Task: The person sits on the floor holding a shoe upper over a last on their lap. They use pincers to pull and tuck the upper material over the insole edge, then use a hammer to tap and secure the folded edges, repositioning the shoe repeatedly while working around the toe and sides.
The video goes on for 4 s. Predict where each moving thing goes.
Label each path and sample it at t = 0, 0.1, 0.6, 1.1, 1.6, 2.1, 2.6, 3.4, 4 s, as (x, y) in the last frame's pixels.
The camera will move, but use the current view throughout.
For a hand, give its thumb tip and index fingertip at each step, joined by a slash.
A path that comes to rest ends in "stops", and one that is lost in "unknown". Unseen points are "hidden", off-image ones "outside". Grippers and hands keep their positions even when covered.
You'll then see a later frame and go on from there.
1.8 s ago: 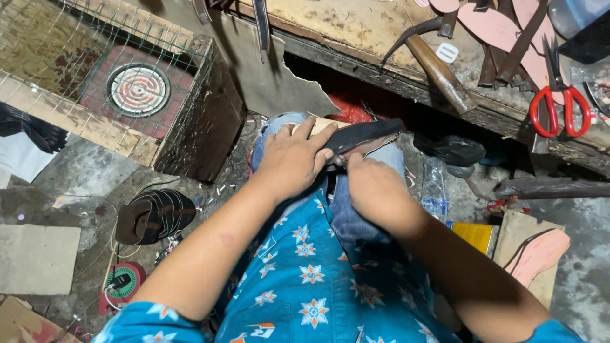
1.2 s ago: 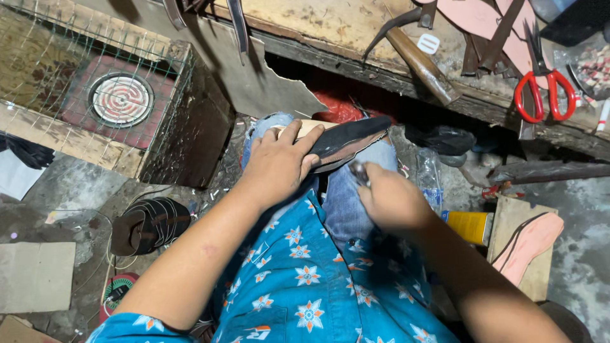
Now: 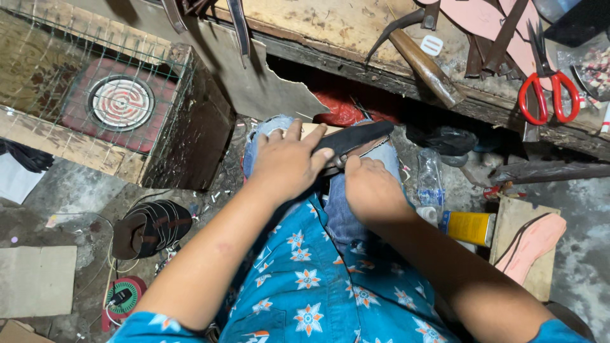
black shoe on a last: (332, 143) (332, 142) (334, 144) (333, 145) (338, 141) (342, 156) (340, 147) (341, 150) (329, 155)
metal pincers with gray handles: (342, 165) (344, 164) (357, 161) (359, 161) (357, 165) (371, 172) (361, 161) (361, 190) (373, 222)
left hand: (328, 156)/(322, 125) (332, 156)/(328, 124) (332, 162)/(324, 129) (329, 160)/(320, 131) (339, 152)/(338, 129) (342, 174)/(339, 140) (348, 154)/(340, 133) (355, 159)/(343, 139) (332, 172)/(337, 133)
right hand: (355, 176)/(356, 171) (358, 175)/(359, 167) (370, 173)/(371, 164) (359, 170)/(364, 161) (348, 186)/(344, 168) (367, 194)/(363, 192) (359, 173)/(364, 164) (365, 193)/(369, 192) (412, 78)/(431, 54)

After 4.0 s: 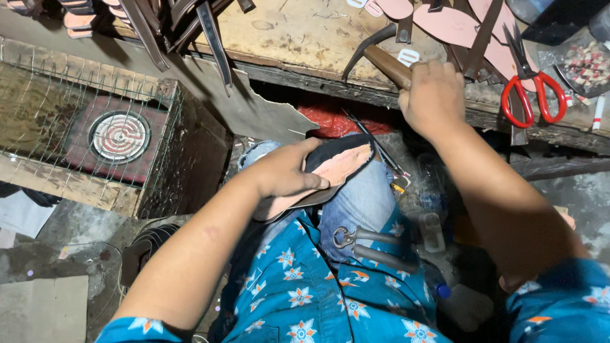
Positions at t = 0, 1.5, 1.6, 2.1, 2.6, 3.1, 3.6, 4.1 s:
black shoe on a last: (319, 171) (310, 167) (309, 168) (309, 167) (325, 166) (293, 173) (323, 165) (329, 168)
metal pincers with gray handles: (367, 246) (367, 246) (367, 246) (367, 246) (367, 246) (367, 246) (367, 246) (383, 219)
wooden-handled cobbler's hammer: (393, 69) (352, 161) (363, 164) (333, 168) (396, 60) (394, 67) stops
left hand: (323, 188)/(326, 148) (293, 179)/(298, 156) (292, 180)/(293, 155) (295, 186)/(279, 158) (343, 149)/(335, 119) (252, 178)/(246, 159) (325, 174)/(321, 149) (330, 173)/(330, 145)
right hand: (395, 89)/(411, 65) (360, 190)/(373, 177) (357, 183)/(365, 166) (338, 191)/(351, 173) (393, 79)/(412, 53) (335, 171)/(333, 151) (343, 153)/(341, 145) (366, 237)/(375, 224)

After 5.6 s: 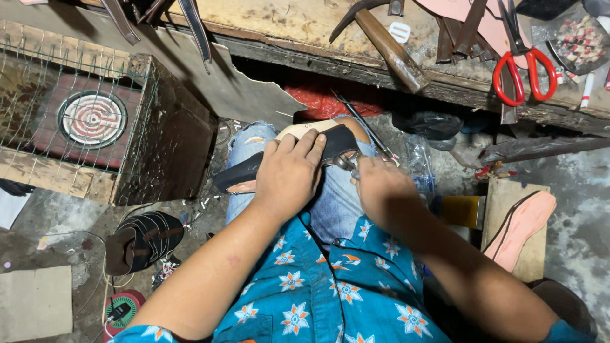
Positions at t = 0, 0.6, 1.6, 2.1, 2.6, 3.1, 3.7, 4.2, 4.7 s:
black shoe on a last: (319, 150) (324, 148) (325, 145) (297, 156) (292, 152) (291, 149) (290, 154) stops
metal pincers with gray handles: (353, 171) (346, 172) (346, 161) (350, 174) (306, 183) (303, 187) (299, 189) stops
left hand: (318, 165)/(321, 135) (323, 160)/(319, 136) (322, 151)/(314, 134) (282, 175)/(284, 133) (274, 182)/(266, 146) (283, 191)/(270, 152) (286, 200)/(284, 158) (277, 184)/(281, 157) (279, 184)/(283, 157)
right hand: (357, 182)/(364, 168) (353, 187)/(364, 182) (340, 173)/(350, 152) (343, 188)/(345, 175) (310, 201)/(306, 190) (305, 203)/(304, 176) (320, 197)/(321, 186) (313, 206)/(319, 194) (319, 206)/(322, 196)

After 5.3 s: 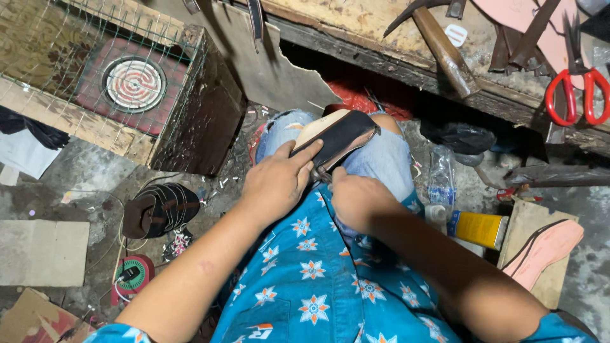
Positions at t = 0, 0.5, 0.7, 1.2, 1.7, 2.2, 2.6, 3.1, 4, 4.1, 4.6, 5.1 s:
black shoe on a last: (326, 141) (325, 141) (327, 141) (328, 140) (329, 139) (329, 139) (334, 140) (336, 141) (339, 141) stops
metal pincers with gray handles: (326, 177) (329, 174) (330, 174) (331, 171) (333, 169) (340, 167) (339, 167) (346, 166) (354, 164) (353, 164) (357, 158) (360, 156)
left hand: (308, 167)/(319, 143) (311, 166)/(323, 141) (313, 168)/(324, 144) (314, 164)/(325, 140) (315, 158)/(327, 133) (319, 158)/(328, 132) (320, 161)/(333, 131) (323, 165)/(335, 135) (330, 162)/(338, 130) (331, 162)/(338, 130) (335, 153)/(327, 123) (338, 151)/(320, 141)
right hand: (344, 192)/(347, 184) (341, 187)/(348, 179) (344, 190)/(348, 183) (348, 182)/(351, 177) (349, 179)/(353, 173) (348, 181)/(356, 173) (357, 190)/(358, 175) (363, 187)/(364, 176) (365, 180)/(369, 173) (368, 178)/(371, 173) (368, 171)/(375, 164) (376, 169)/(378, 164)

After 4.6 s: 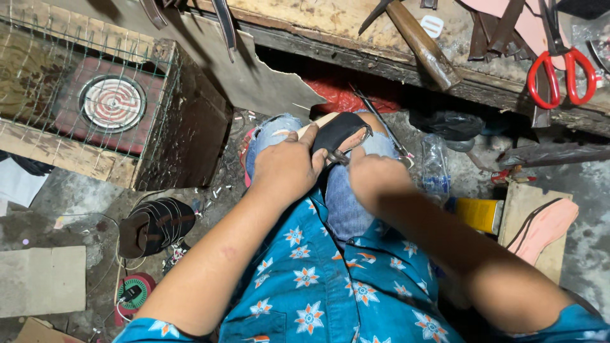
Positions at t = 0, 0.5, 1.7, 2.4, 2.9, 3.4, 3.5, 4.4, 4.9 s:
black shoe on a last: (329, 139) (328, 139) (307, 159) (313, 155) (316, 150) (315, 145) (314, 147) (325, 144) (307, 130)
metal pincers with gray handles: (343, 160) (346, 158) (373, 223) stops
wooden-handled cobbler's hammer: (417, 37) (417, 37) (413, 86) (356, 158) (320, 165) (367, 132) (362, 141) (422, 54) (425, 47)
left hand: (323, 155)/(312, 125) (325, 152)/(307, 143) (289, 187)/(280, 166) (295, 169)/(289, 161) (298, 170)/(289, 156) (289, 171)/(281, 130) (291, 173)/(281, 136) (295, 178)/(297, 136) (281, 165)/(290, 140)
right hand: (358, 169)/(364, 161) (366, 166)/(368, 161) (407, 128)/(409, 111) (361, 180)/(376, 171) (331, 181)/(341, 159) (377, 164)/(383, 119) (370, 175)/(374, 128) (425, 87)/(426, 50) (389, 97)/(386, 76)

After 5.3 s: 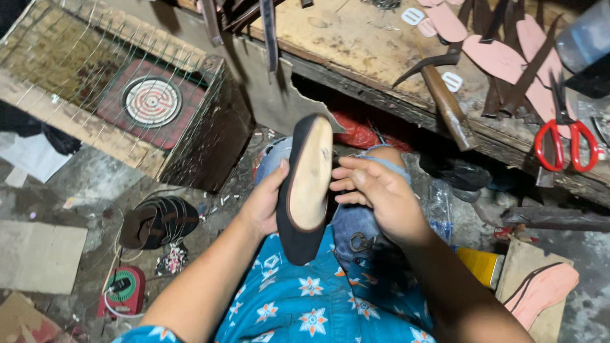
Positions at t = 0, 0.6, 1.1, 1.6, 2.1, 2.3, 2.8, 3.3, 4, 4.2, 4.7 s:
black shoe on a last: (306, 187) (303, 171) (302, 175) (322, 197) (304, 213) (309, 198) (294, 202) (281, 174) (270, 160) (270, 161) (271, 165)
metal pincers with gray handles: (376, 248) (376, 248) (376, 248) (376, 248) hidden hidden hidden (386, 239) (301, 189) (300, 188) (304, 193)
left hand: (285, 157)/(318, 160) (278, 142)/(313, 148) (280, 164)/(310, 150) (306, 192)/(329, 178) (283, 190)/(321, 193) (294, 182)/(319, 180) (275, 127)/(307, 130) (248, 97)/(266, 112) (263, 91)/(278, 99) (266, 94)/(280, 103) (270, 103)/(285, 109)
right hand: (359, 176)/(344, 165) (359, 181)/(345, 180) (341, 213)/(336, 188) (335, 181)/(348, 115) (304, 180)/(301, 160) (323, 168)/(326, 135) (311, 187)/(299, 186) (385, 261)/(401, 234) (300, 201)/(277, 184) (309, 195)/(269, 194) (321, 195)/(266, 204)

